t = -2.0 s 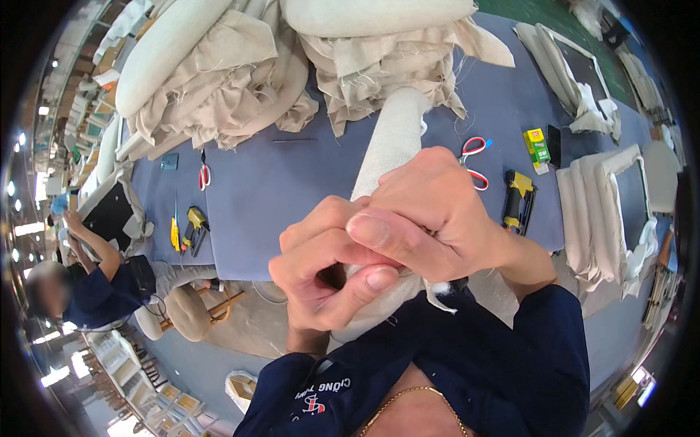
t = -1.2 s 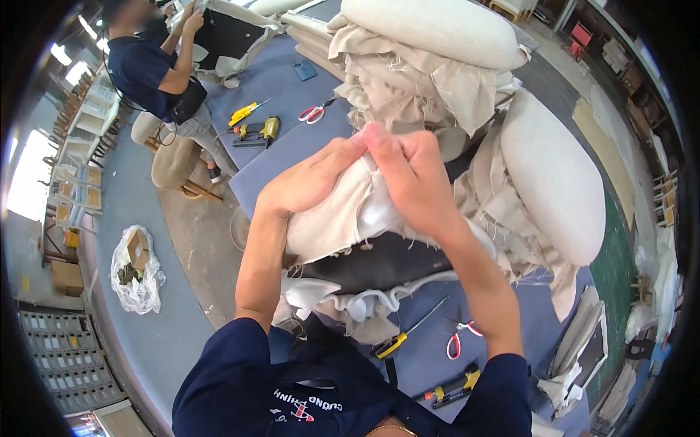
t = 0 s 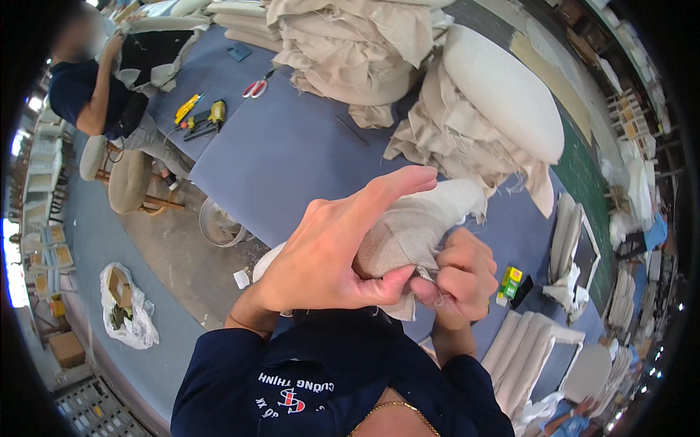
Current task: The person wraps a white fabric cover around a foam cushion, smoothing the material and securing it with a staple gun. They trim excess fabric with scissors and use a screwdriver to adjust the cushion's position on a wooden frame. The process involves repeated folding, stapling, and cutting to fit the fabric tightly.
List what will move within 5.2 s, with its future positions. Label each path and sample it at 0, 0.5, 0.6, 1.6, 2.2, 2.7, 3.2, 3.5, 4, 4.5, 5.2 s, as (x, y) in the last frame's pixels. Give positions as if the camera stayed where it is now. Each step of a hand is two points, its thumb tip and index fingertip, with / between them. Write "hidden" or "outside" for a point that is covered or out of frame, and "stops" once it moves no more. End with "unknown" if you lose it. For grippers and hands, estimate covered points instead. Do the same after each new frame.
fabric-covered seat cushion: (405, 235) (412, 257) (413, 249) (402, 146) (413, 241) (403, 223) (351, 218) (392, 247) (365, 315) (365, 293) (328, 201)
small blue chalk piece: (483, 253) (483, 253) (483, 253) (483, 253) (483, 253) (483, 253) (498, 243) (509, 235) (444, 310) (455, 318) (458, 255)
left hand: (413, 272)/(419, 173) (411, 296)/(425, 205) (409, 283)/(424, 193) (370, 140)/(394, 114) (379, 291)/(408, 213) (308, 218)/(296, 155) (330, 210)/(338, 155) (369, 265)/(374, 152) (419, 341)/(460, 255) (428, 341)/(471, 271) (317, 152)/(320, 110)
right hand: (397, 281)/(437, 279) (440, 298)/(403, 331) (436, 296)/(395, 324) (405, 163)/(362, 174) (382, 297)/(373, 278) (459, 253)/(461, 250) (478, 263)/(482, 262) (503, 238)/(496, 247) (440, 329)/(457, 335) (448, 335)/(461, 340) (466, 266)/(466, 265)

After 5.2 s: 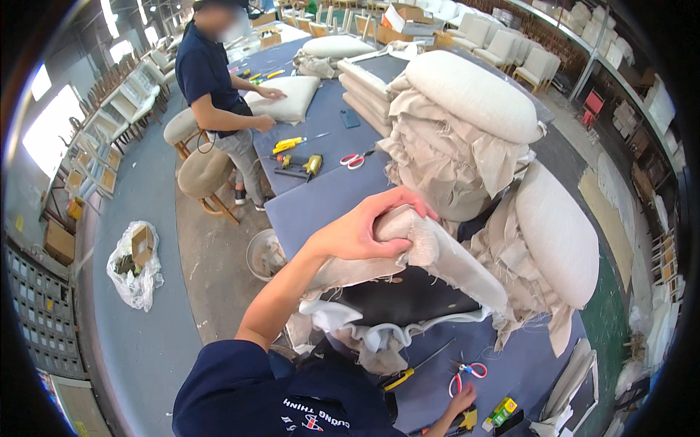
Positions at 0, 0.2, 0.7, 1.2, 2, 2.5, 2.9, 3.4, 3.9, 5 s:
fabric-covered seat cushion: (399, 284) (406, 280) (382, 303) (416, 327) (418, 344) (421, 331) (423, 295) (406, 279) (441, 291) (461, 319)
yellow staple gun: (465, 422) (467, 421) (476, 412) (497, 391) outside (464, 426) (455, 419) (450, 411) (440, 413) (440, 413)
left hand: (406, 246)/(421, 217) (416, 239)/(430, 210) (406, 271)/(427, 239) (444, 292)/(468, 266) (436, 323)/(471, 308) (386, 319)/(408, 264) (337, 287)/(332, 250) (339, 285)/(327, 249) (416, 304)/(408, 257) (457, 337)/(461, 296)
right hand: (469, 384)/(469, 384) (451, 407)/(460, 415) (455, 389)/(458, 391) (478, 384)/(493, 374) (460, 396)/(480, 372) (446, 421)/(466, 402) (427, 416)/(450, 412) (418, 419)/(442, 415) (452, 359)/(468, 353) (403, 354)/(413, 340)

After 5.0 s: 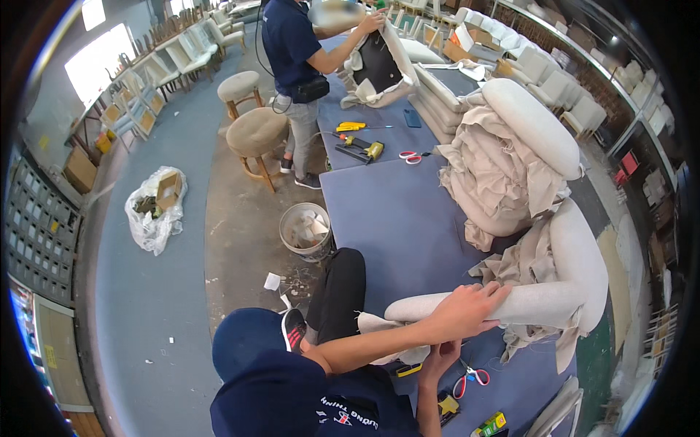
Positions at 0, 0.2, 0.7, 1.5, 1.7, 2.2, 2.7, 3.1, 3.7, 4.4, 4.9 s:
fabric-covered seat cushion: (498, 309) (494, 315) (477, 326) (428, 301) (431, 306) (438, 292) (438, 292) (438, 292) (438, 292) (438, 292) (465, 292)
white fiber stuffing wad: hidden hidden hidden (472, 263) (471, 272) (483, 207) (482, 207) (480, 208) (470, 206) (457, 244) (493, 238)
small white fiber tuft: hidden hidden hidden hidden hidden hidden hidden hidden hidden (539, 193) (521, 178)
left hand: (493, 323)/(505, 286) (492, 329)/(505, 292) (460, 340)/(480, 302) (376, 287)/(385, 261) (375, 293)/(386, 263) (491, 204)/(497, 185) (491, 214)/(491, 206) (474, 210)/(483, 210) (473, 188)/(476, 207) (457, 238)/(462, 250) (466, 290)/(506, 268)
right hand: (437, 337)/(446, 327) (430, 341)/(441, 331) (419, 354)/(418, 361) (487, 255)/(495, 275) (484, 263)/(496, 282) (482, 208)/(479, 193) (493, 200)/(491, 198) (492, 207)/(489, 207) (483, 191)/(479, 206) (535, 185)/(529, 191) (512, 169)/(510, 166)

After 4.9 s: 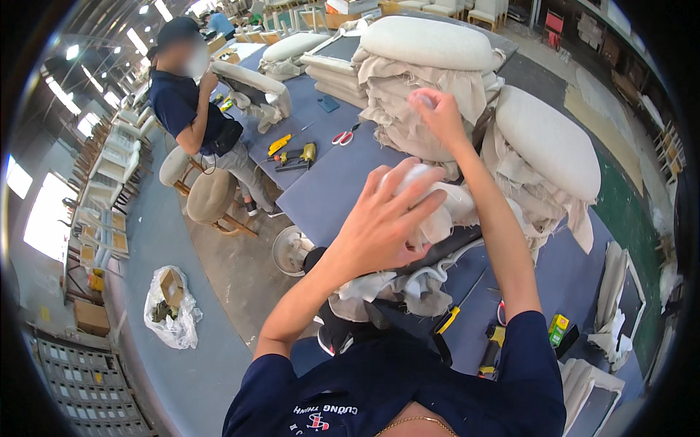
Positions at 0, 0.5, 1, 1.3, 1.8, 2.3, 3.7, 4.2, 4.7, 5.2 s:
fabric-covered seat cushion: (421, 240) (426, 242) (429, 240) (413, 235) (423, 228) (426, 245) (431, 239) (440, 227) (419, 223) (407, 220)
white fiber stuffing wad: (413, 178) (420, 162) (417, 155) (416, 152) (419, 150) (406, 156) (404, 177) (366, 167) (350, 162) (336, 157)
small white fiber tuft: (424, 102) (510, 173) (435, 200) (423, 201) (461, 212) (451, 240) hidden hidden hidden hidden
small white fiber tuft: hidden hidden hidden hidden hidden hidden (451, 188) (396, 195) (354, 187) (370, 173)
left hand: (419, 238)/(440, 199) (425, 205)/(445, 191) (436, 169)/(417, 187) (433, 164)/(420, 177) (433, 158)/(427, 178) (389, 151)/(413, 145) (437, 185)/(438, 179) (390, 173)/(394, 156) (352, 164)/(353, 143) (362, 160)/(363, 150)
right hand: (413, 98)/(411, 97) (505, 177)/(504, 159) (426, 207)/(441, 189) (416, 198)/(417, 191) (461, 216)/(463, 218) (457, 138)/(441, 131) (455, 201)/(465, 194) (467, 272)/(468, 264) (451, 307)/(458, 304) (421, 313)/(426, 290)

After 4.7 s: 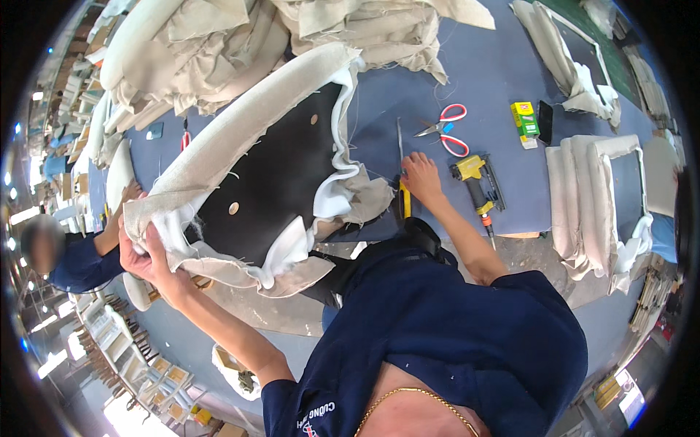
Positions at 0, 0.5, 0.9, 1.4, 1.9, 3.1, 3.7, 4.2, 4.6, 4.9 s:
fabric-covered seat cushion: (262, 175) (239, 198) (245, 179) (317, 154) (292, 211) (232, 179) (227, 229) (232, 240) (231, 241) (238, 242)
white fiber stuffing wad: (144, 226) (142, 226) (143, 158) (265, 21) (271, 98) (151, 254) (158, 245) (165, 247) stops
small white fiber tuft: (175, 227) (171, 203) (175, 140) hidden hidden (190, 258) (191, 232) (200, 239) (218, 253) (222, 252)
thin metal needle rod: hidden hidden hidden hidden hidden hidden (296, 135) (216, 215) (236, 214) (245, 219)
left hand: (151, 220)/(137, 201) (155, 204)/(149, 194) (157, 137)/(154, 131) outside (341, 141)/(318, 104) (177, 259)/(170, 257) (179, 234)/(167, 232) (187, 236)/(172, 231) (207, 240)/(191, 244) (213, 244)/(196, 246)
right hand: (402, 179)/(406, 170) (381, 205)/(366, 183) (363, 213)/(346, 195) (378, 167)/(369, 167) (410, 151)/(404, 153) (347, 99)/(345, 91) (270, 140)/(271, 136) (225, 211)/(233, 202) (229, 224)/(246, 213) (233, 226)/(259, 218)

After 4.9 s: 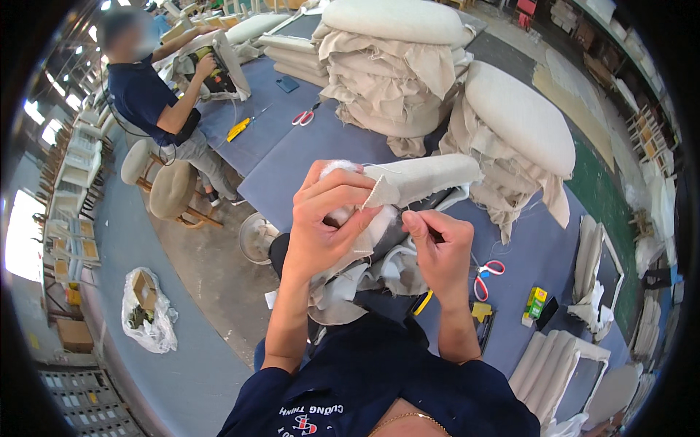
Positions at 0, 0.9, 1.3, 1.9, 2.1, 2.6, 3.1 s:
fabric-covered seat cushion: (383, 224) (408, 229) (404, 254) (408, 241) (406, 238) (422, 243) (420, 246)
white fiber stuffing wad: (340, 172) (353, 252) (396, 242) (408, 246) (398, 233) (406, 232) (419, 241)
thin metal needle rod: (407, 216) (427, 281) (439, 284) (457, 288) (462, 289) hidden hidden
left hand: (378, 208)/(376, 197) (400, 289)/(394, 247) (413, 323)/(424, 246) (430, 318)/(436, 243) (424, 305)/(430, 233) (441, 302)/(431, 226) (451, 304)/(447, 233)
right hand: (404, 213)/(408, 224) (423, 272)/(437, 275) (437, 306)/(453, 302) (441, 303)/(453, 299) (444, 292)/(456, 288) (451, 285)/(464, 285) (470, 297)/(485, 289)

